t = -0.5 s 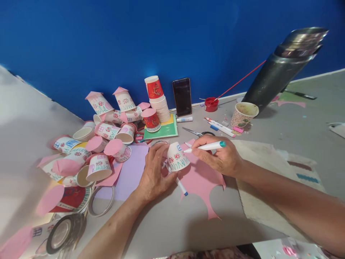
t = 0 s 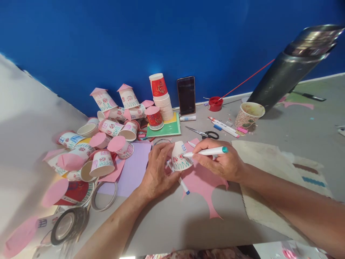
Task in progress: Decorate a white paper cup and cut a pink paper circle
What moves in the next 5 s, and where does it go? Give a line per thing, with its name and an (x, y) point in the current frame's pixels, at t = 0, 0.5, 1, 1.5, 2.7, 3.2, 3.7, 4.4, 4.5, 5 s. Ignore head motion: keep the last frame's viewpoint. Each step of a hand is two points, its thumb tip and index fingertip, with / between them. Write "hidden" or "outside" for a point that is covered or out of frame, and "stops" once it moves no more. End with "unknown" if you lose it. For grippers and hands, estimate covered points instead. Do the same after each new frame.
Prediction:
white marker with teal end: (207, 152) (207, 152) (213, 146) (209, 150) (209, 150) stops
right hand: (193, 153)/(194, 156) (194, 153)/(195, 156) (199, 147)/(200, 152) (195, 151)/(197, 155) (197, 152)/(198, 156) (196, 150)/(198, 154) stops

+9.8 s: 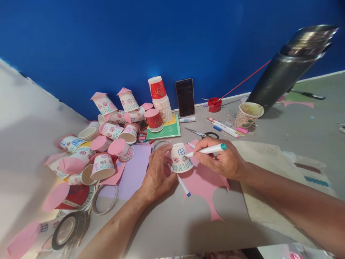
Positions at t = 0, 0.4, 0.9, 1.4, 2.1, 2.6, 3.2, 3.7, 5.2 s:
white paper cup with drawings: (181, 158) (181, 158) (176, 153) (180, 158) (182, 158) (183, 157) (177, 157) (173, 156) (173, 154)
white marker with teal end: (207, 150) (206, 152) (215, 140) (193, 143) (191, 148) (188, 147) (197, 140) (217, 147) (207, 148)
left hand: (173, 169)/(173, 147) (173, 168)/(173, 148) (170, 166)/(166, 143) (174, 171)/(170, 146) (179, 178)/(170, 141) (182, 184)/(175, 145) (172, 171)/(170, 145) (173, 170)/(166, 143) (170, 169)/(166, 145)
right hand: (195, 152)/(196, 155) (194, 153)/(196, 156) (202, 141)/(197, 139) (189, 172)/(183, 138) (192, 175)/(184, 141) (197, 175)/(182, 141) (197, 160)/(190, 126) (203, 147)/(199, 147) (197, 149)/(193, 146)

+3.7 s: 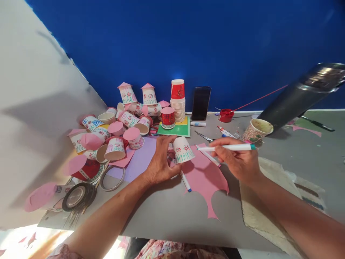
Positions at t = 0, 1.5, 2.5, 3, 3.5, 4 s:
white paper cup with drawings: (183, 150) (183, 149) (178, 142) (175, 141) (157, 126) (184, 150)
white marker with teal end: (229, 147) (218, 147) (209, 140) stops
white marker with blue end: (184, 179) (184, 179) (184, 179) (184, 179) (185, 181) (227, 144)
left hand: (180, 164)/(179, 138) (178, 162)/(179, 140) (176, 152)/(172, 133) (175, 150)/(167, 132) (163, 137)/(146, 121) (179, 163)/(180, 141)
right hand: (214, 146)/(210, 147) (208, 148)/(204, 145) (230, 136)/(226, 138) (213, 160)/(219, 160) (187, 177)/(180, 175) (218, 152)/(217, 152)

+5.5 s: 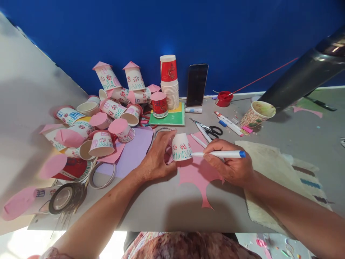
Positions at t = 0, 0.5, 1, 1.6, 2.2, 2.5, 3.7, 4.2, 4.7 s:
white marker with blue end: (219, 154) (218, 156) (221, 153) (223, 152) (224, 151) (227, 147) (258, 137) (233, 159) (218, 163)
left hand: (175, 160)/(180, 135) (173, 160)/(180, 138) (173, 159)/(178, 137) (175, 157)/(177, 136) (177, 156)/(175, 134) (173, 157)/(175, 132) (174, 164)/(175, 136) (183, 162)/(175, 137) (184, 163)/(178, 139)
right hand: (204, 154)/(204, 157) (202, 156)/(202, 159) (204, 154)/(204, 158) (204, 153)/(203, 156) (205, 152)/(204, 155) (208, 148)/(208, 152) (219, 136)/(217, 138) (209, 158)/(209, 159) (202, 162)/(202, 164)

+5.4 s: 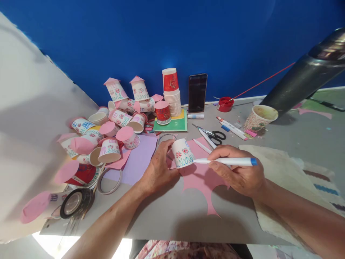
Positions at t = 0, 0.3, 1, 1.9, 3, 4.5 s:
white paper cup with drawings: (183, 153) (183, 153) (182, 152) (181, 151) (191, 161) (181, 154)
white marker with blue end: (226, 161) (226, 161) (228, 158) (234, 154) (206, 152) (220, 172)
left hand: (184, 167)/(177, 143) (184, 166)/(177, 144) (183, 163)/(176, 142) (186, 164)/(172, 139) (193, 188)/(182, 139) (177, 170)/(178, 141)
right hand: (210, 161)/(209, 162) (209, 160)/(209, 163) (212, 157)/(212, 161) (216, 153)/(216, 156) (198, 175)/(192, 146) (206, 174)/(201, 171)

